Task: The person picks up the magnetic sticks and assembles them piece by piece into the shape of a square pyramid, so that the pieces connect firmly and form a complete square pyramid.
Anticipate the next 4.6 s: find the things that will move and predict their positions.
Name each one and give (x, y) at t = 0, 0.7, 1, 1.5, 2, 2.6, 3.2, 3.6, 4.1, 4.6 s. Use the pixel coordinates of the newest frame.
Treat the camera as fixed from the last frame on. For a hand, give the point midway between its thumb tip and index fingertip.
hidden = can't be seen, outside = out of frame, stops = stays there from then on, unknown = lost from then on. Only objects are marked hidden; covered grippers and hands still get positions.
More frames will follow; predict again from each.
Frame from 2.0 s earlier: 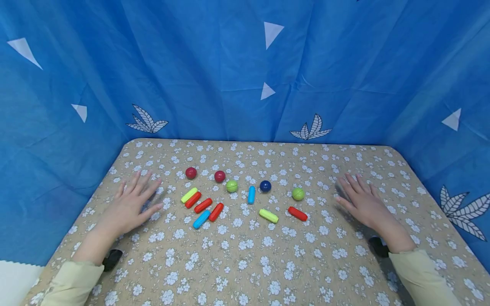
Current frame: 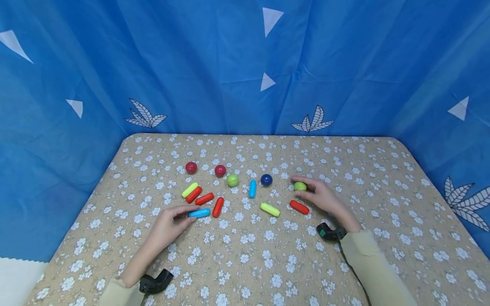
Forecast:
light blue magnetic stick: (200, 213) (206, 212) (235, 217) (248, 224) stops
green magnetic ball: (299, 187) (300, 187) (300, 187) (299, 186) (297, 186) (276, 224) (272, 225) (265, 224) stops
left hand: (195, 215) (202, 213) (229, 218) (246, 226) (246, 227) (246, 226) (246, 226) (245, 225) (245, 224) (224, 178)
right hand: (293, 187) (294, 185) (293, 185) (294, 187) (294, 186) (271, 227) (269, 228) (263, 226) stops

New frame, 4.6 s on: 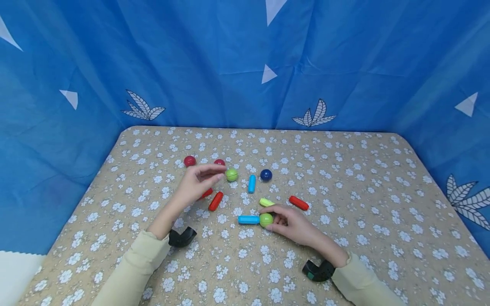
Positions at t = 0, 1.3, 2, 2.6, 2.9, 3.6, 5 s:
green magnetic ball: (266, 220) (266, 220) (267, 220) (267, 219) (267, 220) (262, 234) (256, 245)
red magnetic ball: (220, 162) (223, 209) (231, 219) (232, 219) (232, 215) (240, 205) (252, 208)
left hand: (223, 174) (226, 213) (233, 221) (231, 219) (230, 217) (236, 206) (249, 209)

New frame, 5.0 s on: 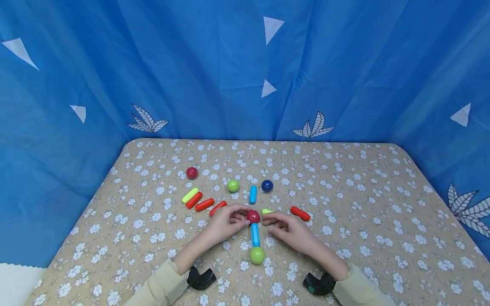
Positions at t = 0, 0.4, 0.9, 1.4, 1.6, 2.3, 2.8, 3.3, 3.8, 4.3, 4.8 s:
light blue magnetic stick: (253, 195) (253, 195) (253, 195) (253, 193) (253, 193) (251, 190) (252, 192) (236, 203) (238, 217) (241, 217) (242, 219)
left hand: (250, 218) (252, 218) (247, 201) (255, 192) (254, 192) (251, 190) (252, 191) (238, 202) (238, 218) stops
right hand: (264, 225) (256, 218) stops

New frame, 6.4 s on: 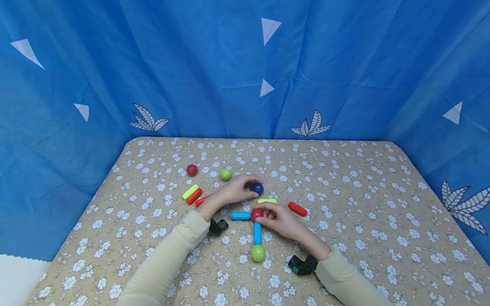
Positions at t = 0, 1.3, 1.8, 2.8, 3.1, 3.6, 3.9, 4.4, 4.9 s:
light blue magnetic stick: (257, 234) (257, 234) (257, 234) (246, 252) (244, 255) stops
green magnetic ball: (258, 253) (258, 253) (258, 253) (232, 266) (225, 263) (225, 262) (226, 259) stops
red magnetic ball: (257, 215) (258, 215) (258, 216) (259, 237) (261, 247) (263, 255) stops
light blue magnetic stick: (240, 216) (240, 216) (241, 217) (247, 225) (253, 230) (258, 236) stops
dark blue magnetic ball: (258, 189) (224, 216) (225, 216) (234, 212) (246, 214) (254, 218) stops
left hand: (260, 189) (226, 219) (226, 217) (236, 214) (246, 214) (252, 219) (252, 218) (223, 191) (224, 196)
right hand: (254, 216) (254, 216) (255, 217) (258, 236) (259, 232) (258, 219) stops

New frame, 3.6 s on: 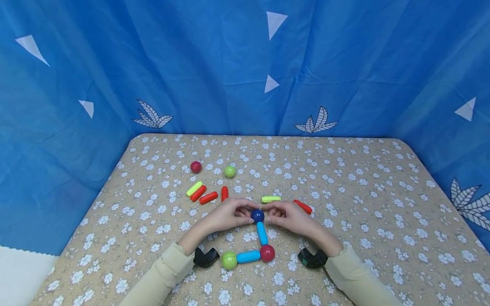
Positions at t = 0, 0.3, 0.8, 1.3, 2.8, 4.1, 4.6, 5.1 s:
red magnetic stick: (225, 194) (225, 194) (225, 194) (224, 194) (242, 208) (248, 216) stops
left hand: (256, 217) (256, 215) (227, 189) (228, 194) (242, 211) (239, 195) (231, 170) (233, 174)

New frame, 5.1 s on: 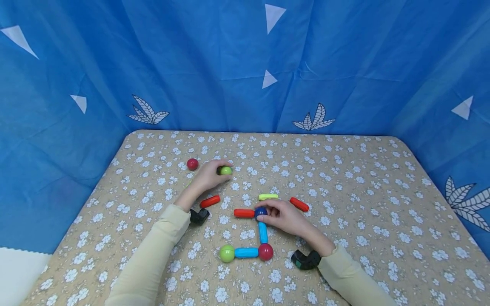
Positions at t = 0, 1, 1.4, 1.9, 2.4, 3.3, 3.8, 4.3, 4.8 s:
green magnetic ball: (226, 172) (223, 212) (227, 215) stops
red magnetic stick: (210, 201) (210, 201) (210, 201) (210, 201) (211, 202) (212, 202) (215, 205) (223, 222) (224, 229)
left hand: (231, 172) (227, 213) (231, 216) (233, 216) (227, 209) (217, 203) (217, 203) (223, 218) (224, 226)

